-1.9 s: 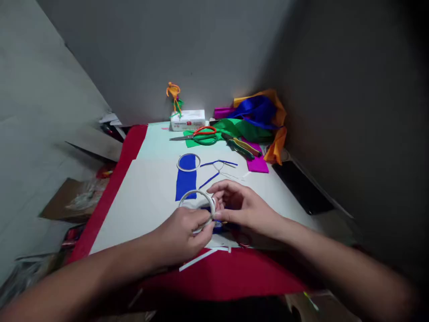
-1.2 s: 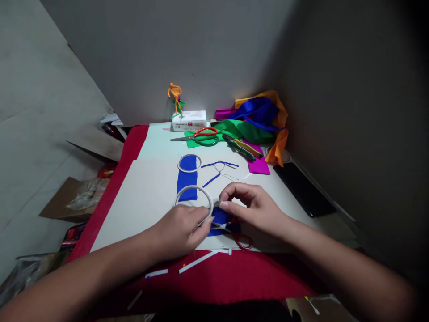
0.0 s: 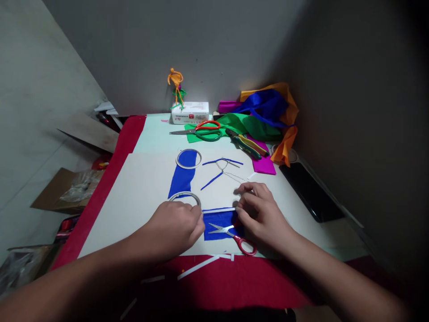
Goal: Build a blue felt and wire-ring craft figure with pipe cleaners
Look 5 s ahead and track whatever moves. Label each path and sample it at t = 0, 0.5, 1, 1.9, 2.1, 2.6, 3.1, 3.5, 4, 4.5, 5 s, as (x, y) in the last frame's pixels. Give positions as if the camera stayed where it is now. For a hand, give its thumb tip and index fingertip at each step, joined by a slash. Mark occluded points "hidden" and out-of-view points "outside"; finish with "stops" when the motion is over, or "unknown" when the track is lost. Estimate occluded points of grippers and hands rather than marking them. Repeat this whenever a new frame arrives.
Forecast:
right hand: (241, 209)/(242, 213) (240, 208)/(238, 210) (241, 210)/(239, 212) (238, 210)/(238, 211) (238, 210)/(238, 210) (238, 209)/(239, 209) (252, 195)/(253, 195) (238, 231)/(226, 227) (226, 244)/(225, 228) (218, 257)/(217, 230) (214, 271)/(209, 228)

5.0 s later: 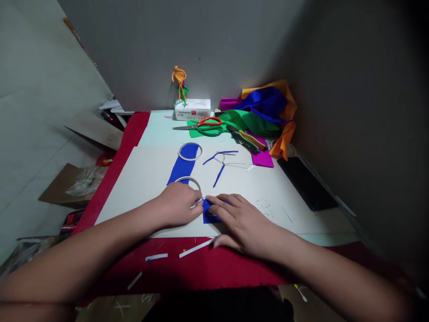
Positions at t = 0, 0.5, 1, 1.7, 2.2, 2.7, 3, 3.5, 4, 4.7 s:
small blue fabric rectangle: (210, 212) (210, 212) (210, 212) (210, 212) (210, 212) (210, 212) (225, 203) (220, 187) (223, 196) (221, 194)
small red-handled scissors: (228, 214) (228, 214) (228, 214) (228, 214) (235, 219) (235, 214) (238, 216) (234, 202) (227, 229) (227, 223)
left hand: (203, 202)/(193, 206) (201, 203)/(192, 207) (193, 206)/(188, 209) (200, 201)/(191, 206) stops
right hand: (213, 248)/(209, 212) (210, 255)/(206, 213) (204, 255)/(205, 215) (219, 222)/(221, 203) (245, 219)/(248, 214) (247, 217)/(247, 218) (249, 214)/(250, 221) (236, 218)/(250, 227) (236, 251)/(243, 262) (234, 247)/(244, 254)

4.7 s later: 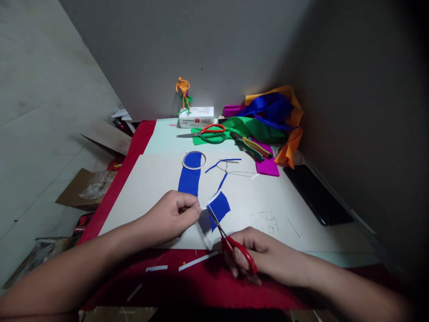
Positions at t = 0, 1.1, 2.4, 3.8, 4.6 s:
small blue fabric rectangle: (218, 210) (229, 217) (218, 207) (223, 213) (223, 205)
small red-handled scissors: (227, 238) (223, 235) (221, 231) (224, 226) (221, 227)
left hand: (197, 212)/(189, 223) (204, 205)/(190, 219) (203, 205)/(189, 216) (199, 201)/(186, 211) (198, 203)/(186, 214)
right hand: (232, 266)/(243, 275) (224, 253)/(232, 277) (225, 238)/(229, 270) (228, 227)/(239, 255) (225, 232)/(233, 261)

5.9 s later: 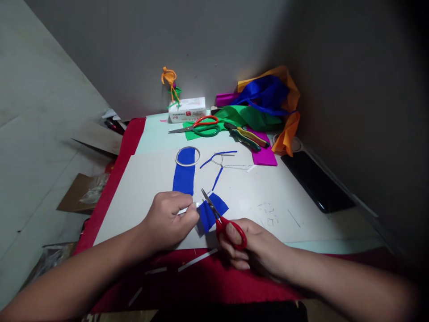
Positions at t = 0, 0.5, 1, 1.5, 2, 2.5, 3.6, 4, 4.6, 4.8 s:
white double-sided tape roll: (184, 210) (181, 205) (179, 204) (198, 218) (199, 219) (197, 220) (203, 221) (207, 222) (199, 218) (197, 218)
small blue fabric rectangle: (212, 211) (205, 206) (220, 209) (223, 215) (230, 209) stops
small red-handled scissors: (221, 220) (220, 226) (226, 231) (233, 217) (228, 196) (224, 193) (228, 192) stops
left hand: (192, 204)/(177, 221) (189, 199)/(176, 214) (188, 200)/(177, 215) (210, 239)/(214, 222) (210, 243)/(215, 221) (209, 236)/(214, 221) (215, 239)/(202, 254) (215, 241)/(201, 254) (217, 241)/(198, 256) (219, 240)/(201, 255)
right hand: (226, 225)/(235, 253) (224, 237)/(215, 229) (231, 244)/(234, 241) (232, 237)/(238, 238) (238, 199)/(235, 201) (234, 195)/(229, 192) (221, 230)/(216, 227) (222, 232)/(211, 222) (221, 233)/(221, 230) (225, 232)/(219, 231)

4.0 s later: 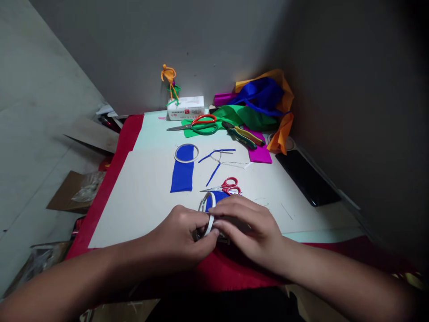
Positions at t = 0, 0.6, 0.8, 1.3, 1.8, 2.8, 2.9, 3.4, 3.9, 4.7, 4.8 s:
white double-sided tape roll: (206, 214) (199, 209) (197, 209) (197, 201) (190, 206) stops
left hand: (214, 231)/(201, 243) (216, 231)/(199, 244) (217, 230)/(200, 245) (207, 213)/(199, 224) (202, 217)/(192, 225) (206, 218)/(195, 227) stops
right hand: (221, 222)/(211, 212) (220, 223)/(220, 219) (223, 222)/(218, 220) (239, 194)/(241, 199) (242, 214)/(241, 216) (253, 213)/(251, 214) stops

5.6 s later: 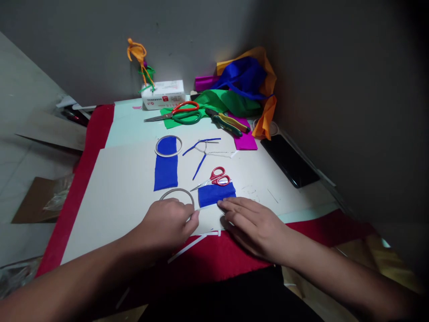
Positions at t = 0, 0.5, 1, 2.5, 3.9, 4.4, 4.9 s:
white double-sided tape roll: (177, 203) (175, 201) (176, 201) (176, 200) (166, 198) hidden hidden
small blue fabric rectangle: (217, 195) (217, 195) (217, 195) (217, 195) (190, 181) (185, 178) (183, 178)
small red-handled scissors: (213, 179) (213, 179) (213, 179) (220, 170) (212, 218) (208, 217) (207, 216)
left hand: (196, 212)/(186, 220) (195, 209)/(184, 218) (195, 211)/(183, 219) (195, 209)/(185, 217) (182, 196)/(172, 214) (177, 197)/(167, 213) (176, 197)/(168, 211)
right hand: (232, 227)/(224, 222) (226, 252)/(216, 220) (220, 273)/(205, 221) (231, 168)/(224, 168) (211, 238)/(231, 237) (210, 237)/(224, 243) (209, 233)/(222, 246)

